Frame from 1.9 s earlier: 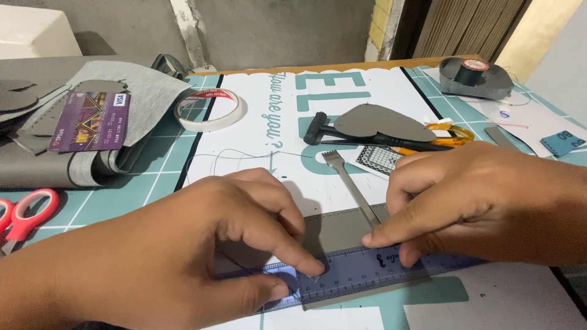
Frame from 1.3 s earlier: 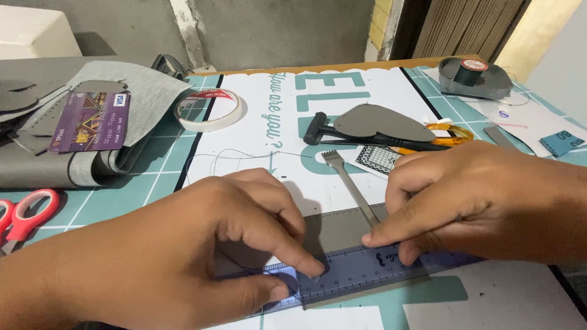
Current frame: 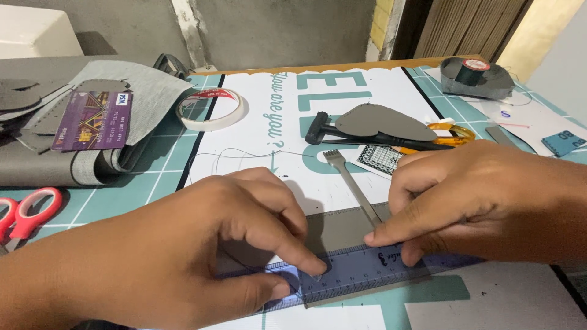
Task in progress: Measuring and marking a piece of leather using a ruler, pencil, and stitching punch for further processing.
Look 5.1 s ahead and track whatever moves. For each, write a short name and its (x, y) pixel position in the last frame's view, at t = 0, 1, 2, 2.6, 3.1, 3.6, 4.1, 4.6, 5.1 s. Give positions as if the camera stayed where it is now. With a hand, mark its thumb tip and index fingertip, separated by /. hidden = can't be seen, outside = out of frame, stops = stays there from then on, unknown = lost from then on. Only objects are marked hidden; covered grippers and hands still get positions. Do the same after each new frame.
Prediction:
translucent blue ruler: (328, 278) (328, 278) (329, 277) (350, 296) (344, 301) (334, 301) (323, 294) (312, 296) (314, 295)
orange pencil with brown end: (409, 150) (409, 150) (409, 150) (409, 150) (500, 193) (531, 104) (526, 224) (465, 249) (487, 272)
left hand: (287, 289)/(329, 283) (284, 290)/(329, 284) (293, 286)/(328, 286) (306, 313)/(305, 308) (306, 315)/(357, 311) (310, 307)/(363, 299) (313, 304)/(353, 281) (315, 303)/(347, 292) (313, 299)/(343, 288)
right hand: (406, 244)/(368, 247) (407, 246)/(367, 247) (407, 255)/(367, 240) (440, 160)/(446, 163) (453, 182)/(489, 180) (513, 47)/(462, 61) (396, 274)/(357, 259) (364, 292)/(329, 285) (363, 314)/(330, 299)

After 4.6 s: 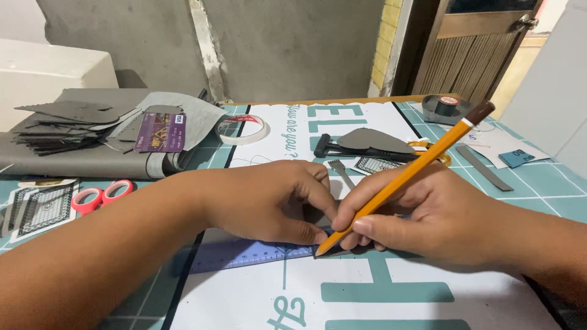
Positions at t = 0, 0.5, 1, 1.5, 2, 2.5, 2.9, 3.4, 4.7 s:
translucent blue ruler: (323, 241) (324, 243) (332, 239) stops
orange pencil with brown end: (406, 177) (418, 189) (428, 177) (431, 153) (421, 148) (409, 150) (411, 153) (411, 154) (411, 160)
right hand: (357, 225)/(335, 226) (356, 238)/(336, 235) (364, 229)/(354, 235) (388, 213)/(390, 232) (398, 201)/(405, 224) (392, 201)/(400, 215) (386, 206)/(394, 230) (392, 205)/(403, 218) (374, 237)/(369, 242)

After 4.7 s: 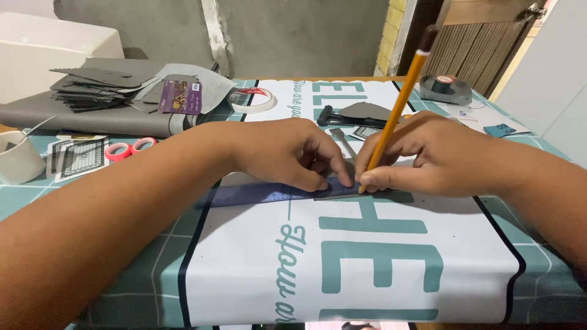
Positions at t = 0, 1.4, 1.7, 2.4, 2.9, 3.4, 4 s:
translucent blue ruler: (331, 186) (329, 189) (330, 190) (330, 190) (331, 190) (317, 194) (324, 191)
orange pencil with brown end: (396, 110) (397, 106) (397, 104) (396, 109) (391, 108) (382, 121) (382, 113)
left hand: (324, 189)/(351, 188) (324, 189)/(350, 189) (323, 188)/(348, 189) (324, 189)/(344, 190) (324, 189)/(351, 188) (323, 191)/(335, 193) (324, 190)/(334, 193)
right hand: (365, 180)/(361, 188) (362, 177)/(359, 191) (361, 179)/(360, 192) (354, 181)/(346, 190) (358, 177)/(361, 194) (338, 185)/(329, 197) (338, 185)/(336, 197)

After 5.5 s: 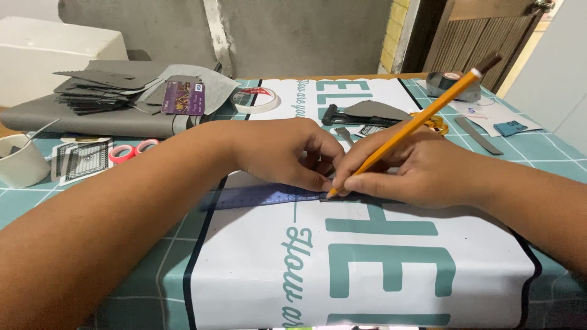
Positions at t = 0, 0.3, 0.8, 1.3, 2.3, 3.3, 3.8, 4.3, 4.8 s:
translucent blue ruler: (322, 192) (319, 193) (331, 192) (320, 194) (323, 194) (337, 190) stops
orange pencil with brown end: (415, 125) (406, 132) (402, 115) (411, 130) (407, 125) (423, 111) (414, 104) (420, 104) (397, 111)
left hand: (329, 189)/(335, 193) (327, 191)/(336, 195) (331, 190)/(338, 193) (328, 190)/(334, 193) (329, 191)/(332, 194) (330, 189)/(355, 190) stops
right hand: (347, 183)/(333, 185) (341, 185)/(327, 190) (349, 182)/(344, 192) (346, 185)/(329, 188) (347, 182)/(335, 191) (367, 178)/(363, 191) (385, 172)/(389, 189) (385, 173)/(385, 189) (387, 174)/(403, 188)

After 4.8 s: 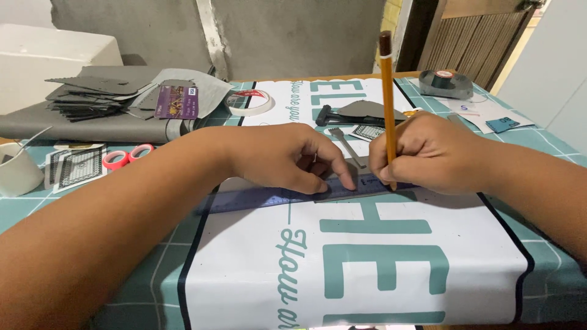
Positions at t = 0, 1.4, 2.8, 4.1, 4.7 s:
orange pencil with brown end: (389, 111) (384, 111) (400, 116) (411, 113) (383, 116)
left hand: (326, 189)/(354, 191) (326, 190)/(355, 191) (325, 192)/(348, 191) (326, 191)/(347, 192) (323, 191)/(334, 195)
right hand: (382, 174)/(397, 187) (378, 175)/(392, 187) (357, 181)/(356, 196) (358, 180)/(357, 195) (344, 185)/(336, 194)

